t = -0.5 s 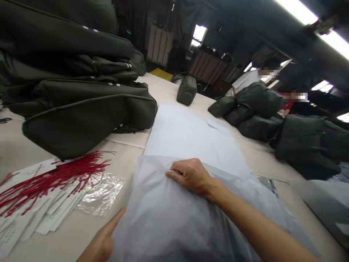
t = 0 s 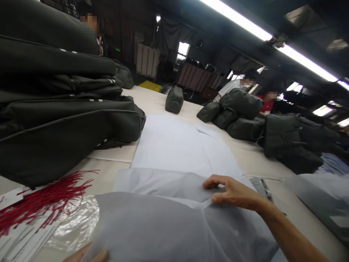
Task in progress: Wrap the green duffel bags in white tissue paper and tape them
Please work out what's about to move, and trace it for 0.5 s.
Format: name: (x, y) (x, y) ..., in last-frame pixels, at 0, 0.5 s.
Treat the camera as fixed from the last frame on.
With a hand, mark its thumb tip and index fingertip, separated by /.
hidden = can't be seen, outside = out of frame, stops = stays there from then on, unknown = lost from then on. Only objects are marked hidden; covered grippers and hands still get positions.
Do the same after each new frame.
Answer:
white translucent wrapping sheet: (177, 218) (193, 218)
dark green duffel bag: (174, 233) (191, 234)
right hand: (214, 197)/(206, 187) (206, 201)/(209, 203)

